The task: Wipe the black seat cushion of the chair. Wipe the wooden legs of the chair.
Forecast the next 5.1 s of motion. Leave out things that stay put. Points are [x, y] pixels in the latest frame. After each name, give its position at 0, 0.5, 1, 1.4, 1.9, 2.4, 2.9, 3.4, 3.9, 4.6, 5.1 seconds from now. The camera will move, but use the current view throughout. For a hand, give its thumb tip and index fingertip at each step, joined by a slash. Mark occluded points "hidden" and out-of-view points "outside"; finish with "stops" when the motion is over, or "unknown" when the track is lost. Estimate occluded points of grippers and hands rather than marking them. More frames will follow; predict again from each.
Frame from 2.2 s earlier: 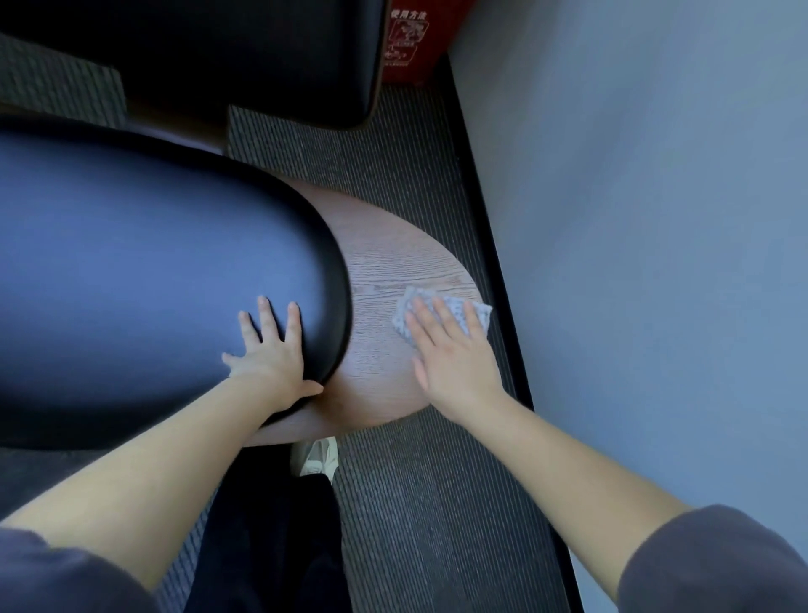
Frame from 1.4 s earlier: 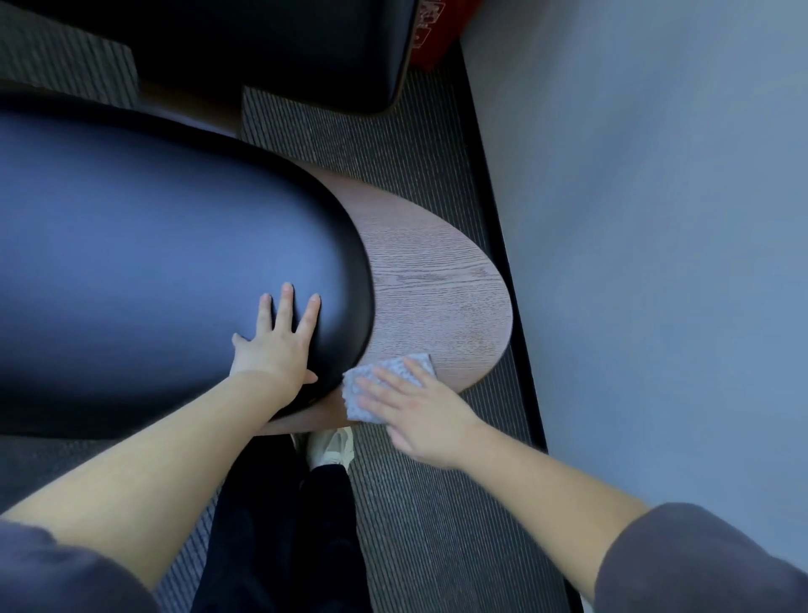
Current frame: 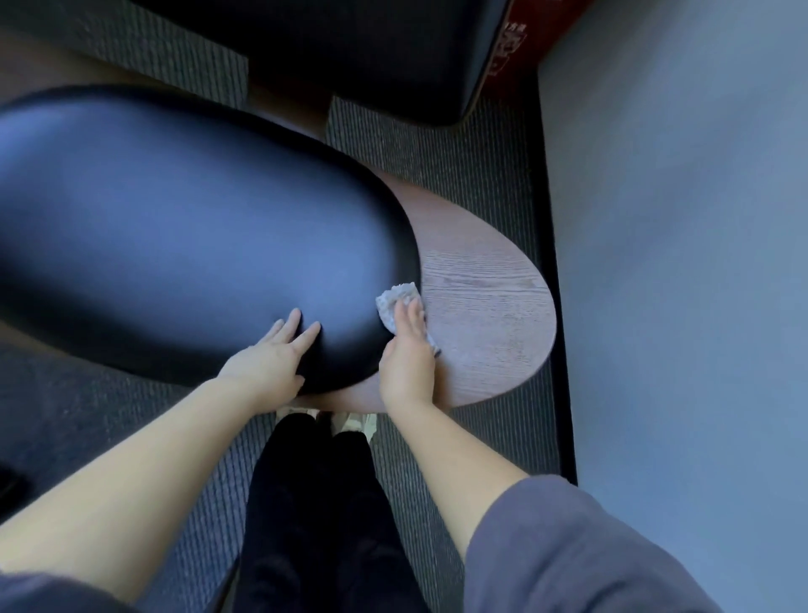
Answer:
small grey dotted cleaning cloth: [403, 311] [345, 380] [425, 455] [429, 380] [407, 350] [408, 347] [400, 349] [395, 339] [394, 334] [396, 330] [397, 327]
left hand: [298, 373]/[315, 318] [279, 389]/[303, 347] [383, 422]/[395, 379] [399, 398]/[395, 375] [399, 389]/[394, 382] [378, 399]/[392, 383] stops
right hand: [404, 339]/[401, 296] [357, 419]/[348, 376] [436, 458]/[422, 440] [429, 397]/[423, 377] [400, 364]/[405, 338] [414, 356]/[413, 330] [405, 356]/[417, 331] [391, 346]/[419, 312] [386, 339]/[409, 304] stops

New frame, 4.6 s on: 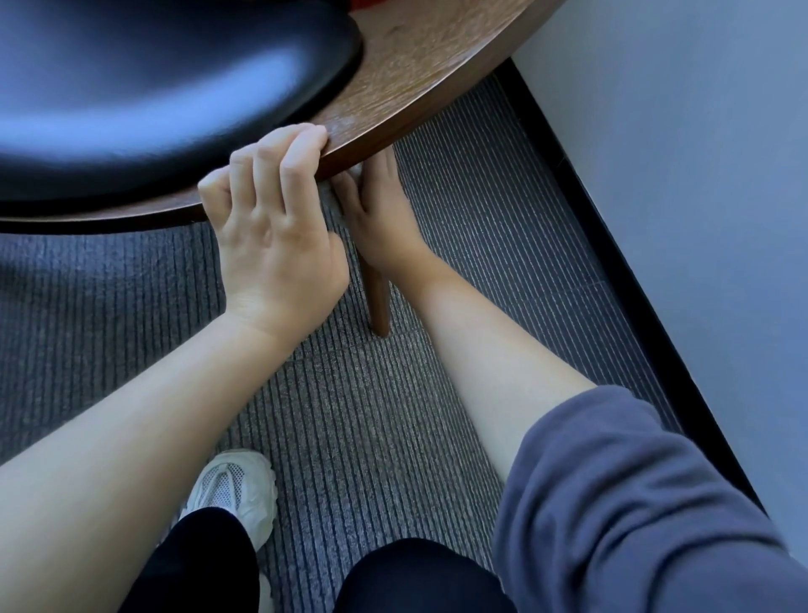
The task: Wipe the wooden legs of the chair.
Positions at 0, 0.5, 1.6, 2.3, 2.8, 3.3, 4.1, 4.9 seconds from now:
small grey dotted cleaning cloth: [354, 182] [354, 174] [380, 295] [379, 286] [387, 272] [381, 283] [424, 325] outside
left hand: [311, 226]/[307, 127] [311, 227]/[307, 128] [324, 222]/[310, 131] [319, 217]/[309, 132] [321, 218]/[307, 127] [360, 209]/[306, 129] [305, 240]/[295, 182] outside
right hand: [335, 174]/[358, 147] [336, 180]/[365, 144] [368, 296]/[398, 263] [366, 293]/[396, 251] [361, 290]/[398, 245] [358, 280]/[392, 244] [438, 305]/[418, 292] outside

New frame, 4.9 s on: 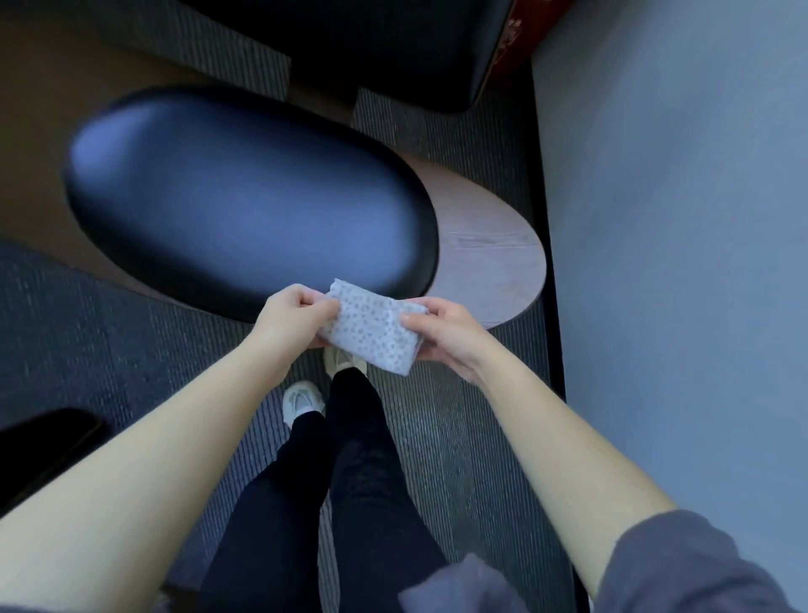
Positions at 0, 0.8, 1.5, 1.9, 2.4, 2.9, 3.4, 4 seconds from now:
small grey dotted cleaning cloth: [371, 326] [42, 190] outside outside [3, 187] [50, 183] [74, 186] [79, 185]
left hand: [333, 302]/[330, 308] [9, 165]/outside outside outside outside [56, 218]/[74, 198] [73, 203]/[81, 175] [82, 206]/[84, 169]
right hand: [402, 319]/[394, 310] [101, 187]/[105, 210] outside outside [22, 209]/[26, 166] [34, 209]/[42, 175] [25, 206]/[42, 175] [26, 205]/[41, 174]

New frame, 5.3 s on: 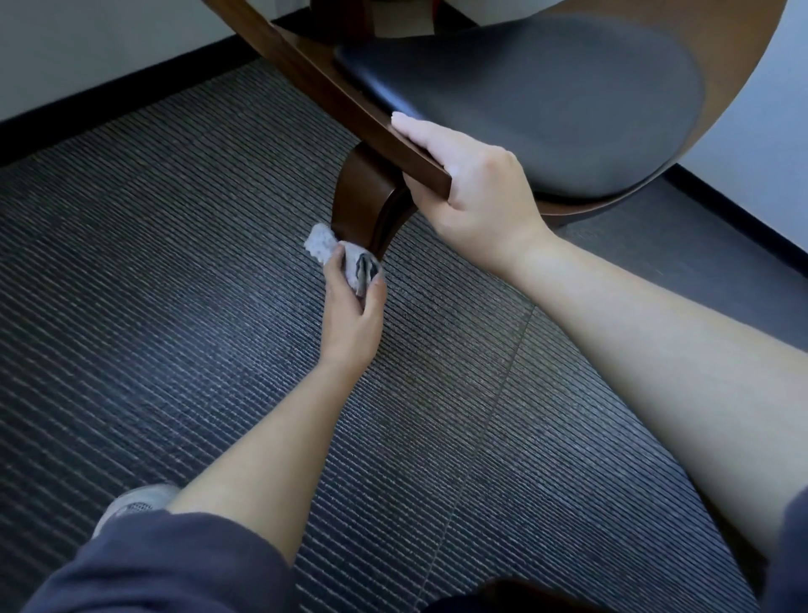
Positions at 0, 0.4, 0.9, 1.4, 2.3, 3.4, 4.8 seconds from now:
small grey dotted cleaning cloth: [343, 258] [340, 277] [333, 303] [337, 308] [338, 348] [345, 220] outside
left hand: [379, 272]/[344, 244] [376, 303]/[318, 253] [385, 320]/[321, 278] [377, 321]/[324, 284] [392, 383]/[325, 330] [404, 278]/[336, 213] outside
right hand: [413, 172]/[400, 119] [413, 170]/[399, 120] [415, 171]/[402, 122] [414, 165]/[397, 119] [415, 173]/[401, 121] [414, 172]/[398, 120] outside

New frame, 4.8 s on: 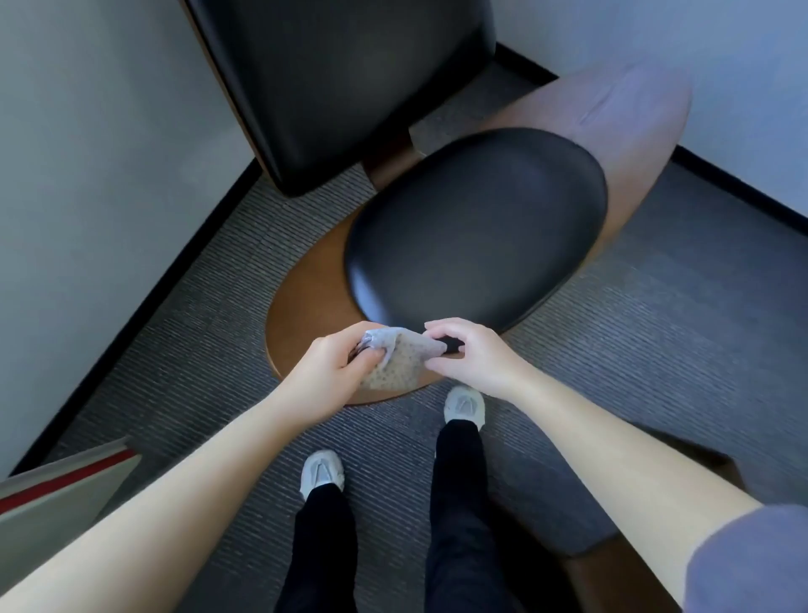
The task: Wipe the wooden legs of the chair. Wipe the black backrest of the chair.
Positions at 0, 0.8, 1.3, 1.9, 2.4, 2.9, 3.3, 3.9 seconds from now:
small grey dotted cleaning cloth: [398, 356] [455, 239] [465, 196] [448, 145] [407, 163] [389, 169] [376, 174] [400, 155]
left hand: [379, 347]/[396, 344] [429, 234]/[433, 251] [438, 200]/[443, 205] [435, 212]/[389, 194] [422, 218]/[368, 198] stops
right hand: [427, 365]/[418, 351] [484, 225]/[471, 233] [477, 189]/[466, 188] [463, 150]/[449, 141] [413, 165]/[406, 164] [399, 174]/[384, 179] [385, 182]/[364, 172] [413, 160]/[390, 149]

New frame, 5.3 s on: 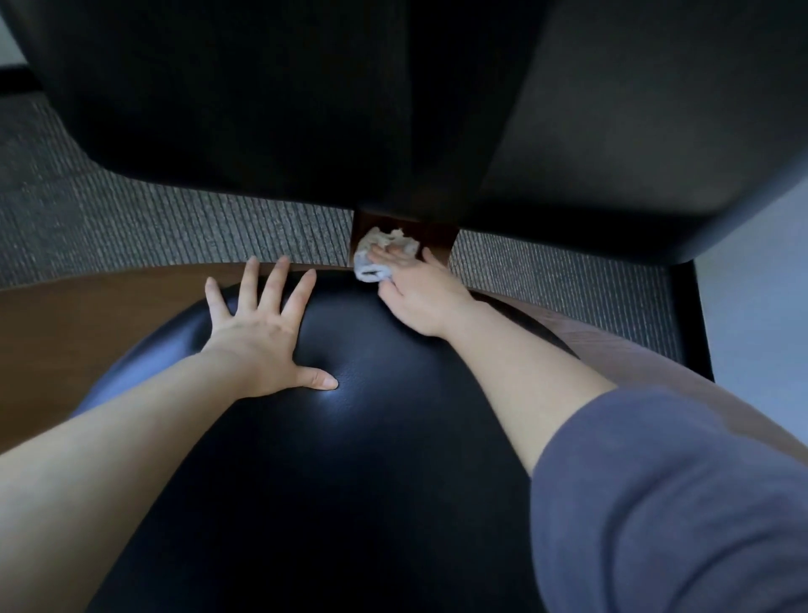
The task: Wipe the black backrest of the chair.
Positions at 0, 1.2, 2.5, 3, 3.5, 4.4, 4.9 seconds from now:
small grey dotted cleaning cloth: [384, 254] [633, 357] outside hidden hidden hidden hidden
left hand: [341, 378]/[306, 266] [518, 365]/[464, 312] outside unknown
right hand: [385, 277]/[369, 244] [697, 360]/[675, 343] outside unknown

